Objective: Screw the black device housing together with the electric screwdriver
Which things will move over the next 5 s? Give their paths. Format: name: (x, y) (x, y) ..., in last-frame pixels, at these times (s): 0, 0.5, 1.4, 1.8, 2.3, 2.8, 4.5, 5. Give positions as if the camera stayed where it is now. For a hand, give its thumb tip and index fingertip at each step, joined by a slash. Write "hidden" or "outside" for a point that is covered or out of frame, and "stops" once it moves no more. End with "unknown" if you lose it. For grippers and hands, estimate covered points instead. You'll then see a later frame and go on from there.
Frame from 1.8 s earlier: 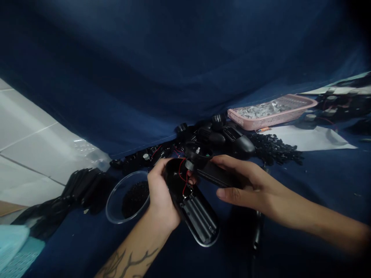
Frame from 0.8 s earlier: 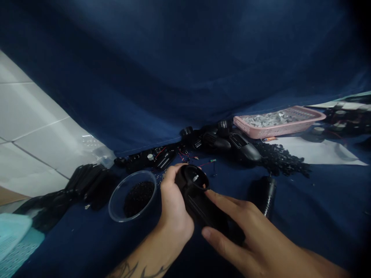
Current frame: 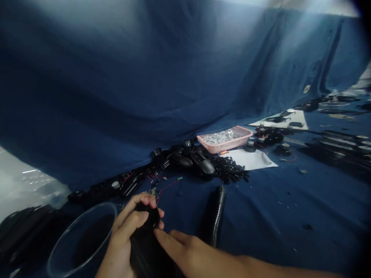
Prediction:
black plastic device housing: (148, 243) outside outside outside outside outside outside outside
black corded electric screwdriver: (217, 215) (209, 237) (74, 210) (143, 195) hidden hidden (156, 207) (153, 207)
left hand: (151, 210)/(148, 204) (117, 262)/(122, 257) outside/(116, 272) outside/(121, 242) outside/(135, 238) (103, 265)/(136, 226) outside/(134, 245) outside/(133, 244)
right hand: outside/(149, 235) (223, 250)/(195, 238) (33, 229)/(50, 216) (114, 196)/(108, 186) unknown

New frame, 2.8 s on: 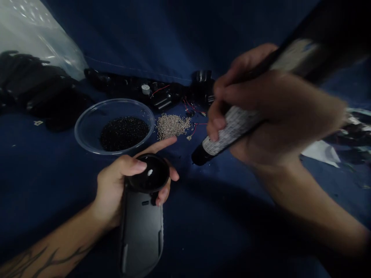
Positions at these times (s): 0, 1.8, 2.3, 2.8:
black plastic device housing: (144, 212) (139, 233) (139, 230) (142, 222)
black corded electric screwdriver: hidden (292, 130) (289, 127) (286, 123)
left hand: (142, 164)/(173, 141) (152, 189)/(186, 161) (153, 188)/(185, 160) (138, 170)/(171, 162)

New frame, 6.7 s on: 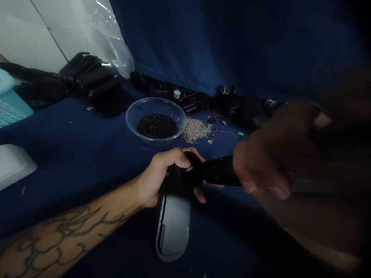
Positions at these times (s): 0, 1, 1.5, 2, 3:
black plastic device housing: (177, 202) (183, 187) (186, 185) (187, 202) (182, 197)
black corded electric screwdriver: hidden (324, 112) (345, 116) (356, 117) (346, 124)
left hand: (188, 162)/(204, 166) (184, 145)/(202, 156) (195, 158)/(206, 148) (205, 176)/(225, 147) (195, 165)/(220, 150)

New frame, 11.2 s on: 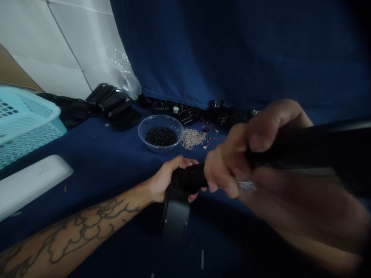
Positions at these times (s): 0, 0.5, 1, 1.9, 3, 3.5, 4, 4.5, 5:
black plastic device housing: (179, 201) (181, 203) (180, 198) (188, 185) (210, 164) (209, 169) (201, 158) (194, 156) (191, 160)
black corded electric screwdriver: (272, 162) (276, 152) (219, 194) (222, 187) (227, 185) stops
left hand: (191, 163)/(202, 176) (188, 164)/(207, 185) (183, 155)/(207, 175) (186, 156)/(207, 173) (203, 154)/(208, 141) (213, 181)/(211, 147) (196, 161)/(210, 166) (200, 169)/(208, 166) (197, 178)/(203, 169)
right hand: (265, 160)/(278, 136) (262, 136)/(243, 135) (217, 190)/(204, 193) (219, 181)/(209, 175) (226, 184)/(211, 178) (227, 179)/(210, 175) (228, 180)/(217, 179) (226, 179)/(213, 173) (224, 178)/(212, 173)

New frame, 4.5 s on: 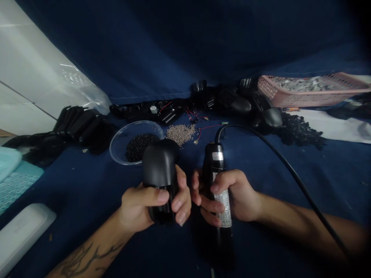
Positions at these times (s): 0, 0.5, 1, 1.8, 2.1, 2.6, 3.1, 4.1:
black plastic device housing: (161, 180) (164, 181) (166, 181) (167, 181) (167, 181) (168, 182) (167, 182) (186, 202)
black corded electric screwdriver: (219, 197) (218, 198) (218, 199) (217, 199) (217, 200) (217, 200) (220, 197) (179, 104)
left hand: (170, 197)/(183, 186) (174, 205)/(183, 188) (180, 204)/(185, 189) (168, 210)/(186, 186) (165, 209)/(185, 186) (166, 207)/(185, 186) (165, 208)/(184, 186) (176, 246)/(168, 232)
right hand: (217, 188)/(197, 186) (214, 187)/(196, 188) (213, 189)/(197, 188) (212, 189)/(196, 188) (213, 190)/(197, 188) (212, 189)/(196, 188) (213, 186)/(203, 185) (160, 121)/(167, 108)

